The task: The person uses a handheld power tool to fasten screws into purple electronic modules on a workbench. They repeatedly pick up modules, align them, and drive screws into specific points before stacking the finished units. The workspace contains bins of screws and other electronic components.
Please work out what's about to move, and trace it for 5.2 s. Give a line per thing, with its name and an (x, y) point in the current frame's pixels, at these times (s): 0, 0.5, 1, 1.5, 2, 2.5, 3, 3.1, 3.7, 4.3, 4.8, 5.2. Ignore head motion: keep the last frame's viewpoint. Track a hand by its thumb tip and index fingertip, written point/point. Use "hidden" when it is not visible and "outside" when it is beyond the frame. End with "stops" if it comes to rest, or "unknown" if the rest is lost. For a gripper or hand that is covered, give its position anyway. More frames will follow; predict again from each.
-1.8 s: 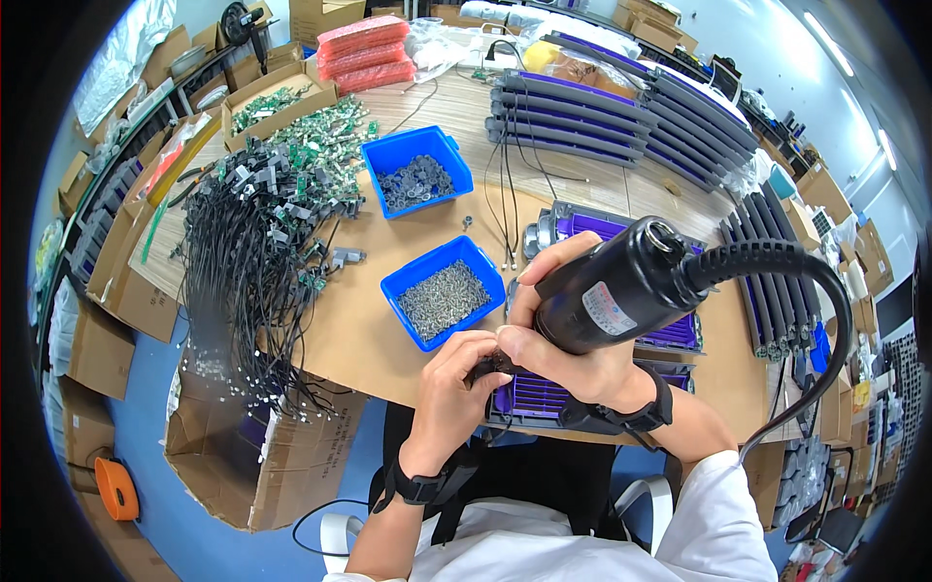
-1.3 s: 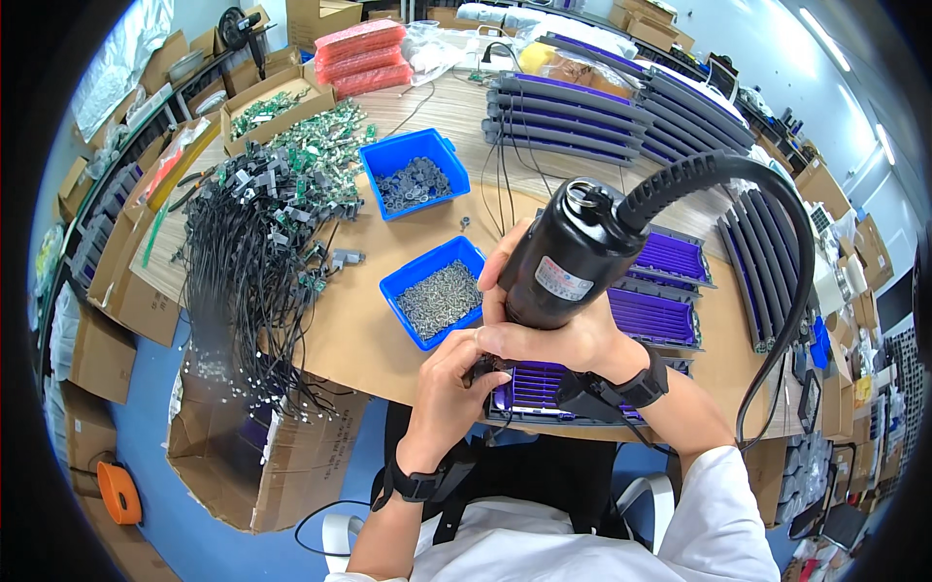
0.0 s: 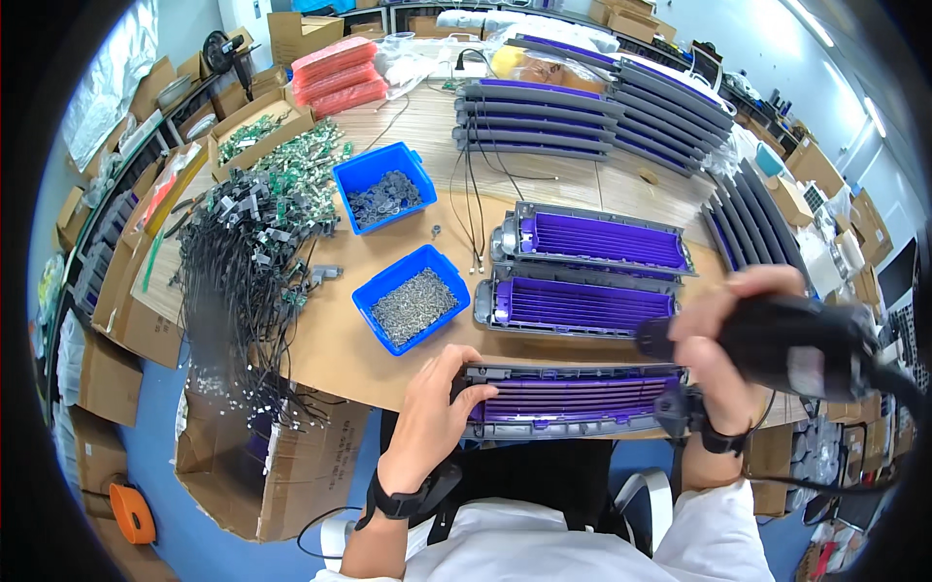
black electric screwdriver: (772, 345) (811, 393) (815, 392) (808, 394) (795, 384) (787, 369) (640, 348) (638, 368) (624, 407) (634, 400) (647, 346) (510, 299)
purple and gray louvered module: (571, 402) (579, 413) (587, 397) (600, 100) (535, 171) stops
purple and gray louvered module: (582, 306) (582, 306) (582, 306) (582, 306) (582, 306) (582, 306) (579, 313) (575, 335) (556, 364) (563, 359) (566, 367) (566, 367)
small circuit board with gray bracket and cable: hidden hidden hidden hidden hidden hidden hidden hidden (314, 233) hidden (396, 391) (464, 348)
left hand: (492, 391)/(475, 364) (480, 421)/(478, 408) (443, 411)/(475, 388) (490, 57)/(491, 46) (473, 150)/(462, 145) (476, 145)/(458, 137) (522, 379)/(528, 337) (514, 409)/(521, 367) (317, 237)/(302, 236) unknown
right hand: (683, 343)/(734, 272) (799, 379)/(835, 341) (800, 378)/(830, 354) (787, 376)/(810, 363) (774, 368)/(796, 356) (746, 357)/(773, 332) (654, 356)/(647, 333) (650, 373)/(642, 352) (617, 425)/(622, 390) (627, 416)/(632, 381) (637, 374)/(640, 326) (518, 342)/(513, 279)

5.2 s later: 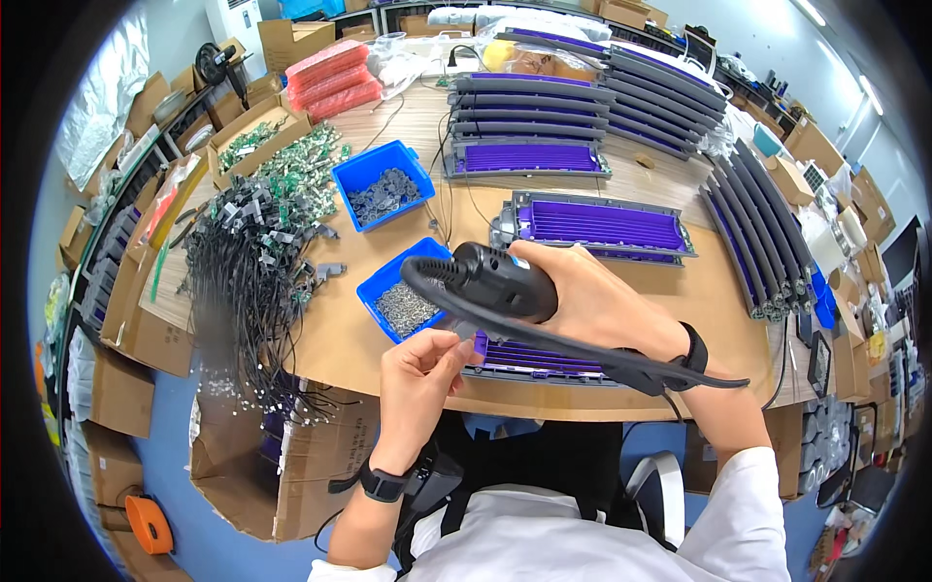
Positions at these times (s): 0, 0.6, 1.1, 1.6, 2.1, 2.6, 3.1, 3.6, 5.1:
black electric screwdriver: (507, 285) (486, 280) (489, 323) (488, 323) (487, 323) (477, 323) (456, 326) (491, 226) (524, 210)
purple and gray louvered module: (568, 354) (568, 354) (558, 372) (559, 373) (562, 371) (559, 376) (550, 380) (536, 377) (533, 375)
small circuit board with gray bracket and cable: (466, 336) (476, 328) (480, 360) (479, 359) (480, 360) (474, 362) (463, 364) stops
left hand: (467, 344)/(472, 351) (477, 347)/(472, 346) (478, 386)/(472, 376) (487, 375)/(472, 345) (487, 370)/(480, 341) (475, 371)/(466, 344) (456, 375)/(457, 346) (460, 375)/(452, 348) (465, 379)/(444, 324)
right hand: (516, 327)/(509, 266) (512, 304)/(496, 261) (514, 341)/(489, 300) (509, 344)/(486, 303) (512, 343)/(491, 304) (502, 347)/(479, 306) (491, 349)/(464, 309) (458, 297)/(458, 240) (458, 227)/(479, 175)

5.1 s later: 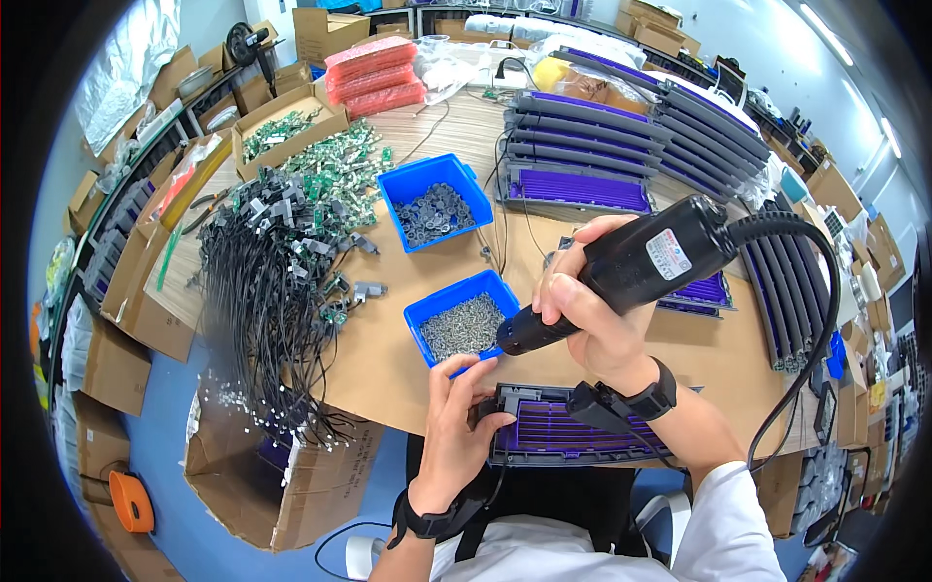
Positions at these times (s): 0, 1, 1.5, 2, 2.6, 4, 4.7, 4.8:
black electric screwdriver: (623, 272) (624, 270) (623, 280) (624, 284) (626, 285) (647, 323) (624, 324) (623, 323)
left hand: (508, 419)/(495, 363) (513, 419)/(500, 351) (512, 418)/(498, 352) (513, 415)/(498, 354) (512, 416)/(499, 359) (513, 410)/(508, 382) stops
right hand: (553, 280)/(577, 224) (554, 282)/(581, 221) (547, 293)/(574, 232) (539, 304)/(567, 240) (540, 305)/(567, 243) (544, 366)/(572, 306) (528, 393)/(551, 333) (528, 392)/(550, 332)

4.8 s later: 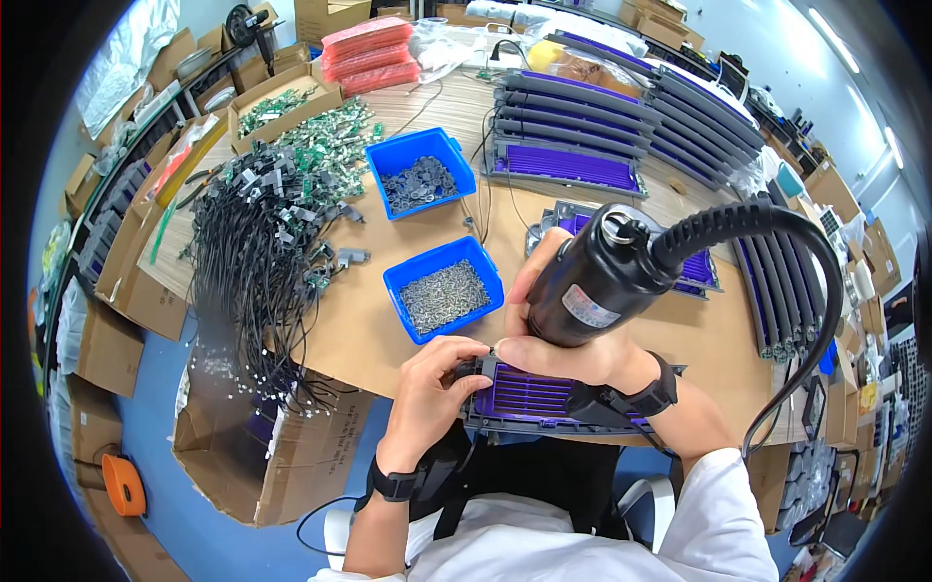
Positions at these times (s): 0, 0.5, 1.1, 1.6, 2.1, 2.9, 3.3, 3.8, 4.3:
black electric screwdriver: (594, 282) (590, 227) (569, 230) (586, 228) (587, 234) (593, 236) (604, 237) (594, 276) (570, 280)
left hand: (489, 380)/(485, 350) (488, 378)/(486, 349) (486, 379)/(486, 351) (485, 380)/(479, 336) (493, 379)/(477, 319) (493, 380)/(479, 319) (492, 380)/(485, 329) (494, 378)/(485, 347) (494, 379)/(482, 347)
right hand: (496, 349)/(520, 288) (496, 251)/(522, 202) (498, 240)/(525, 194) (517, 235)/(545, 185) (515, 239)/(543, 190) (516, 244)/(546, 192) (529, 243)/(557, 187) (478, 317)/(507, 255) (464, 323)/(489, 262)

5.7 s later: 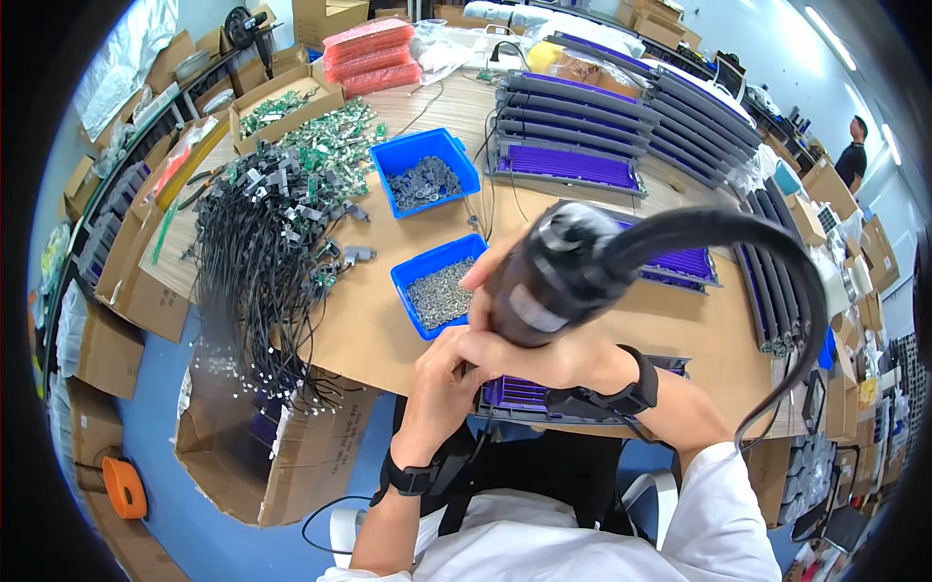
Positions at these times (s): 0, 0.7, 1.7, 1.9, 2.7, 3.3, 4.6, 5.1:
black electric screwdriver: (550, 279) (824, 390) (819, 404) (820, 402) (812, 387) (817, 401) (647, 352) (648, 354)
purple and gray louvered module: (580, 393) (592, 409) (645, 268) (657, 105) (533, 171) (568, 159) stops
purple and gray louvered module: (632, 246) (632, 246) (632, 246) (632, 246) (632, 246) (641, 250) (597, 366) (594, 367)
left hand: (496, 367)/(487, 338) (503, 407)/(505, 384) (572, 245)/(580, 198) (591, 50)/(582, 23) (486, 139)/(468, 124) (606, 283)/(625, 213) (350, 245)/(342, 240) (141, 120)/(153, 81)
right hand: (464, 337)/(476, 279) (819, 376)/(842, 347) (814, 390)/(830, 379) (814, 386)/(828, 377) (802, 373)/(817, 366) (796, 385)/(820, 372) (659, 371)/(663, 343) (660, 370)/(661, 344)

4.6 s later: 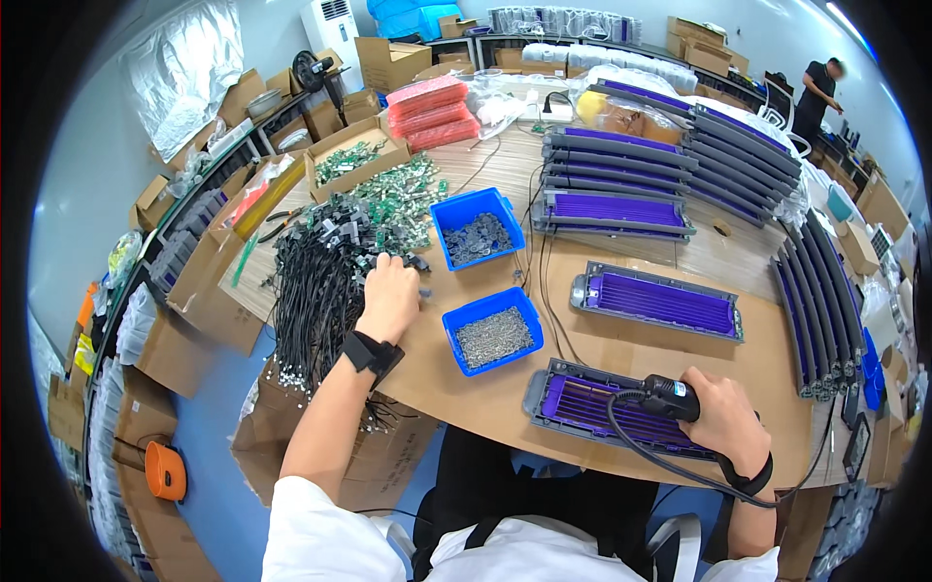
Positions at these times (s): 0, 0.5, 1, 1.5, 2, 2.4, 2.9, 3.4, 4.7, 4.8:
black electric screwdriver: (676, 399) (676, 401) (678, 399) (685, 398) (586, 350) (579, 344) (563, 358) (573, 350) (541, 357) (538, 357)
purple and gray louvered module: (629, 410) (627, 411) (626, 410) (630, 412) (631, 416) (631, 416) (630, 418) (631, 417) (611, 421) (608, 421)
small circuit board with gray bracket and cable: (387, 259) (204, 182) (112, 326) (320, 459) (545, 385) (563, 377) (559, 388) (562, 386) (538, 391) (536, 391)
left hand: (417, 289)/(410, 284) (247, 207)/(251, 180) (148, 343)/(158, 297) (342, 460)/(308, 386) (560, 401)/(549, 379) (561, 391)/(561, 377) (545, 403)/(551, 393) (559, 401)/(561, 367) (527, 399)/(534, 373) (526, 400)/(533, 373)
right hand: (686, 417)/(691, 391) (688, 417)/(689, 391) (688, 415)/(689, 391) (693, 418)/(696, 389) (587, 388)/(591, 333) (593, 365)/(590, 326) (587, 375)/(581, 343) (583, 376)/(589, 339) (558, 385)/(555, 346) (557, 384)/(550, 348)

